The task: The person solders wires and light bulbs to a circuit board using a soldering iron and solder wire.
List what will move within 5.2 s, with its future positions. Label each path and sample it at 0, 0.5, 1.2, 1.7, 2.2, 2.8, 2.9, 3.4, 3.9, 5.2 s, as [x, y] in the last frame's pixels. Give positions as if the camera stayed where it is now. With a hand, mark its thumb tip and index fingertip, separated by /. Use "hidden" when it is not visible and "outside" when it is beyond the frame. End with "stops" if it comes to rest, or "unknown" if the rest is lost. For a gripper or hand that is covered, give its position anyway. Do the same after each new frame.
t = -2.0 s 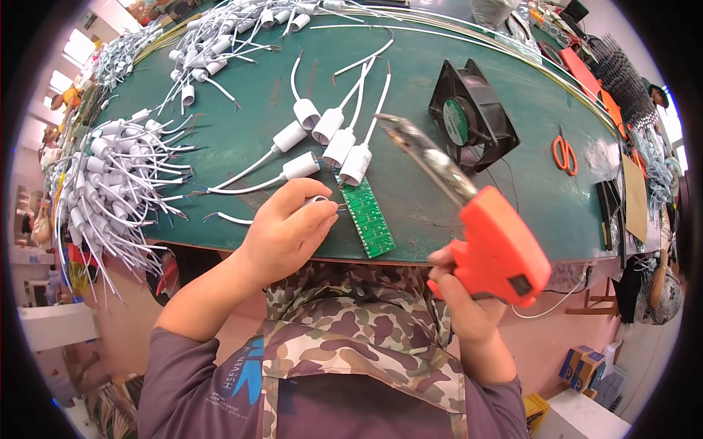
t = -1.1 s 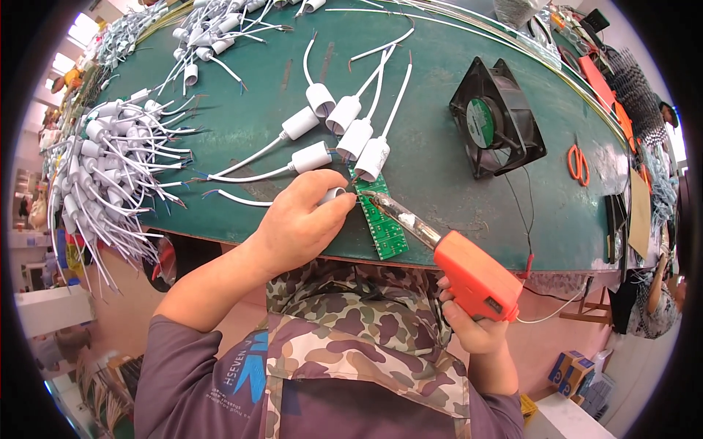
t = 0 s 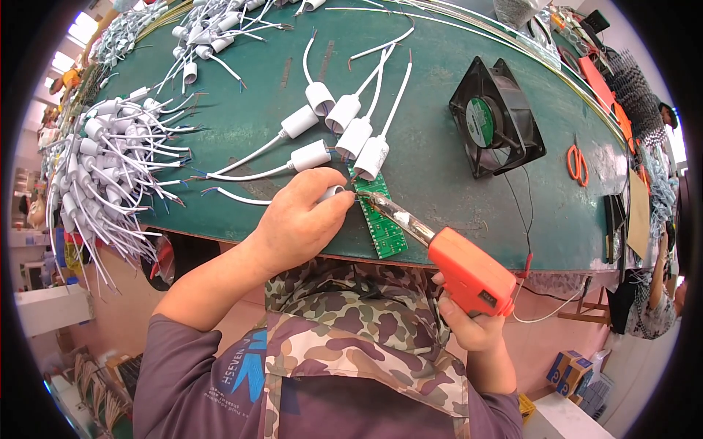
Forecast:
orange soldering gun: [467, 268] [482, 272] [479, 272] [469, 271] [465, 270] [471, 273] [484, 275] [486, 272] [503, 266] [498, 264]
white lamp socket with wire: hidden hidden [330, 194] [330, 193] [334, 190] [335, 190] [334, 190] [335, 190] [330, 180] [329, 187]
white lamp socket with wire: [204, 52] [204, 52] [204, 52] [204, 52] [204, 52] [204, 52] [204, 52] [204, 52] [204, 52] [241, 75]
right hand: [440, 306]/[448, 269] [451, 311]/[465, 269] [450, 310]/[466, 267] [442, 307]/[454, 269] [441, 306]/[449, 275] [444, 307]/[455, 275] [449, 311]/[463, 275] [454, 309]/[472, 266] [470, 302]/[483, 266] [466, 301]/[489, 263]

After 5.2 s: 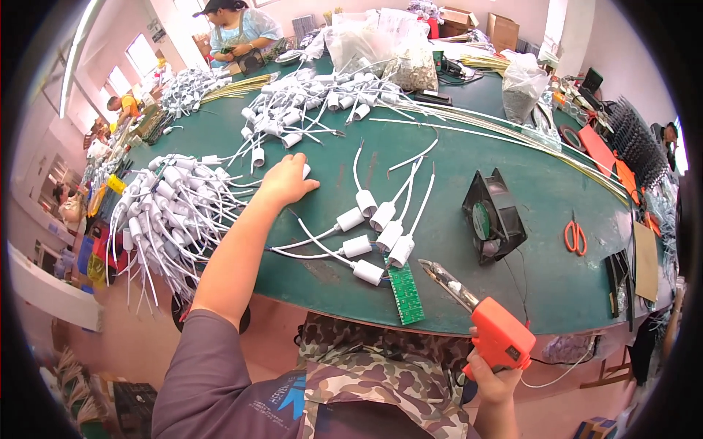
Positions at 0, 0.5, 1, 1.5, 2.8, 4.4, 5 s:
orange soldering gun: [499, 329] [502, 334] [503, 338] [492, 340] [487, 345] [482, 345] [477, 346]
white lamp socket with wire: [303, 170] [364, 245] [372, 293] [371, 290] [368, 291] [372, 286] [371, 285]
left hand: [311, 179]/[299, 162] [359, 255]/[372, 229] [376, 303]/[386, 287] [375, 304]/[387, 290] [373, 304]/[386, 291] [381, 294]/[384, 290] [380, 293]/[384, 289]
right hand: [472, 361]/[490, 328] [471, 368]/[491, 329] [474, 366]/[483, 345] [463, 375]/[477, 340] [463, 373]/[473, 346] [462, 374]/[470, 343] [459, 373]/[463, 349]

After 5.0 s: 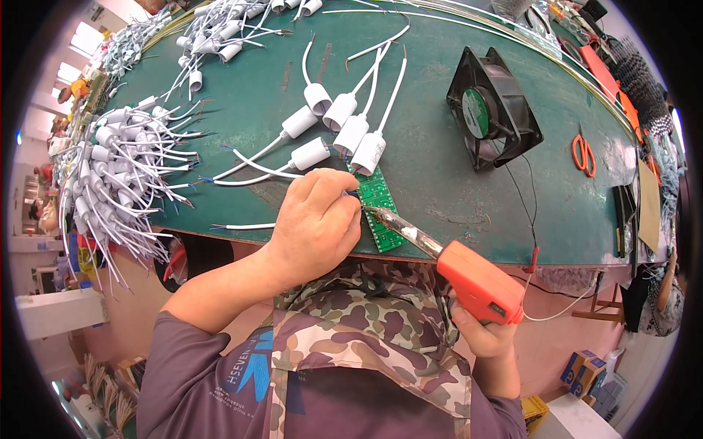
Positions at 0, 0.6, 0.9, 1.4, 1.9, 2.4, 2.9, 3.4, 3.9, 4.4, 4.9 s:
orange soldering gun: [477, 279] [505, 277] [501, 275] [519, 267] [530, 259] [529, 249] [543, 253] [532, 270] [520, 273] [507, 276] [485, 278]
white lamp socket with wire: [335, 204] [335, 204] [334, 205] [333, 204] [341, 194] [339, 188] [339, 188] [339, 188] [339, 188] hidden hidden
white lamp socket with wire: hidden hidden hidden hidden hidden hidden [145, 17] [309, 212] [332, 219] [338, 210] [340, 206]
left hand: [348, 213]/[351, 208] [347, 214]/[349, 209] [348, 215]/[350, 210] [343, 221]/[353, 200] [333, 200]/[351, 191] [243, 59]/[229, 48] [163, 10]/[151, 12] [330, 224]/[327, 209] [343, 218]/[342, 212] [350, 211]/[353, 208] [350, 211]/[353, 208]
right hand: [455, 311]/[460, 282] [472, 316]/[489, 272] [469, 317]/[486, 270] [488, 303]/[501, 264] [495, 287]/[514, 248] [492, 283]/[513, 245] [503, 282]/[524, 245] [495, 307]/[513, 260] [485, 310]/[504, 267] [474, 314]/[485, 278] [459, 316]/[460, 279]

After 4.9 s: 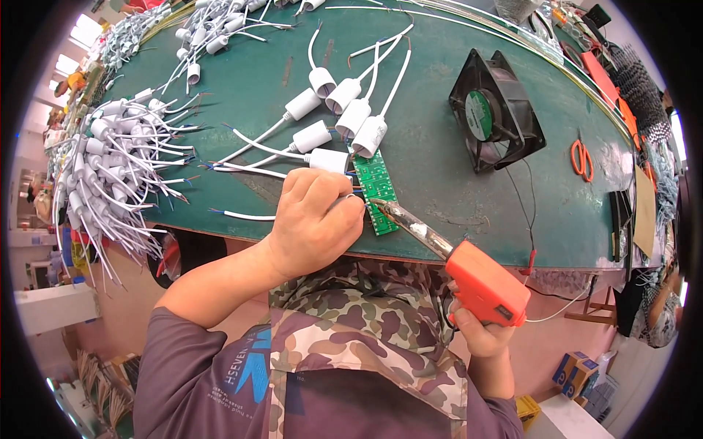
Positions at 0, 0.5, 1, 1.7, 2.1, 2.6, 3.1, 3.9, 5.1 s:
orange soldering gun: [483, 280] [478, 281] [495, 281] [479, 279] [491, 278] [449, 269] [449, 268] [517, 264] [447, 84]
white lamp socket with wire: [341, 204] [342, 204] [342, 203] [341, 203] [341, 202] [328, 210] [325, 212] [340, 207] hidden
right hand: [456, 317]/[458, 280] [452, 318]/[455, 287] [461, 315]/[477, 280] [455, 311]/[464, 279] [462, 312]/[471, 278] [437, 308]/[457, 262] [438, 309]/[455, 265] [481, 293]/[496, 257] [511, 180]/[512, 175]

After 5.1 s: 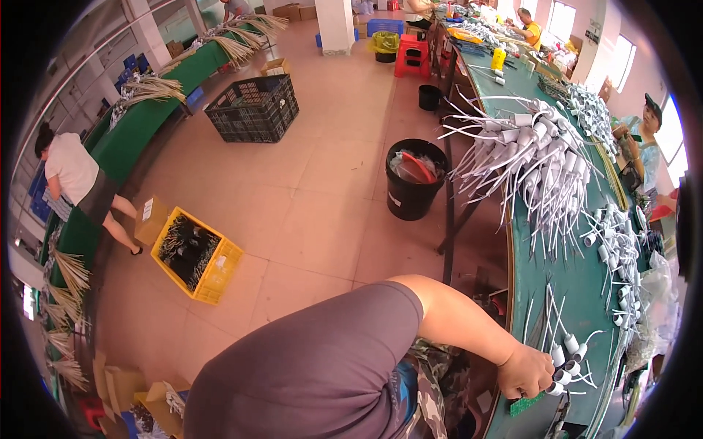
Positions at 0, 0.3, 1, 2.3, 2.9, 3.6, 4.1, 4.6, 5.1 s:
orange soldering gun: [560, 417] [559, 422] [560, 421] outside outside outside outside outside outside

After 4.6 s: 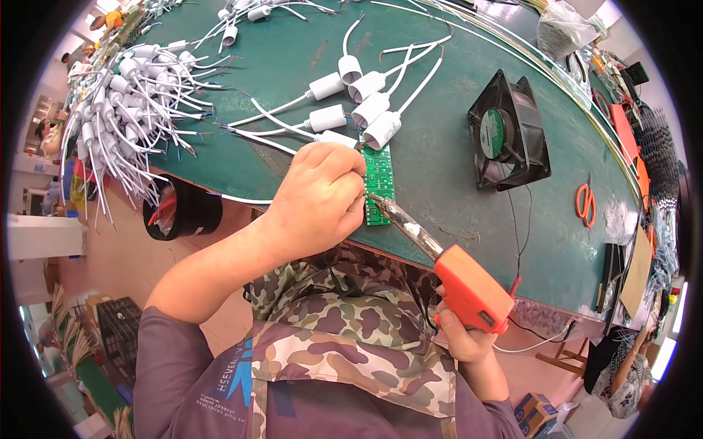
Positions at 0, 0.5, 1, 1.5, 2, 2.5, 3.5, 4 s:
orange soldering gun: [469, 285] [466, 283] [465, 284] [467, 284] [490, 286] [492, 287] [512, 279] [532, 229]
white lamp socket with wire: [341, 192] [342, 192] [341, 192] [340, 193] [340, 193] [341, 192] [351, 180] [331, 193]
right hand: [442, 315]/[448, 287] [440, 310]/[443, 289] [441, 309]/[446, 289] [440, 316]/[449, 292] [456, 316]/[467, 284] [454, 317]/[472, 282] [474, 310]/[491, 274] [502, 268]/[516, 238]

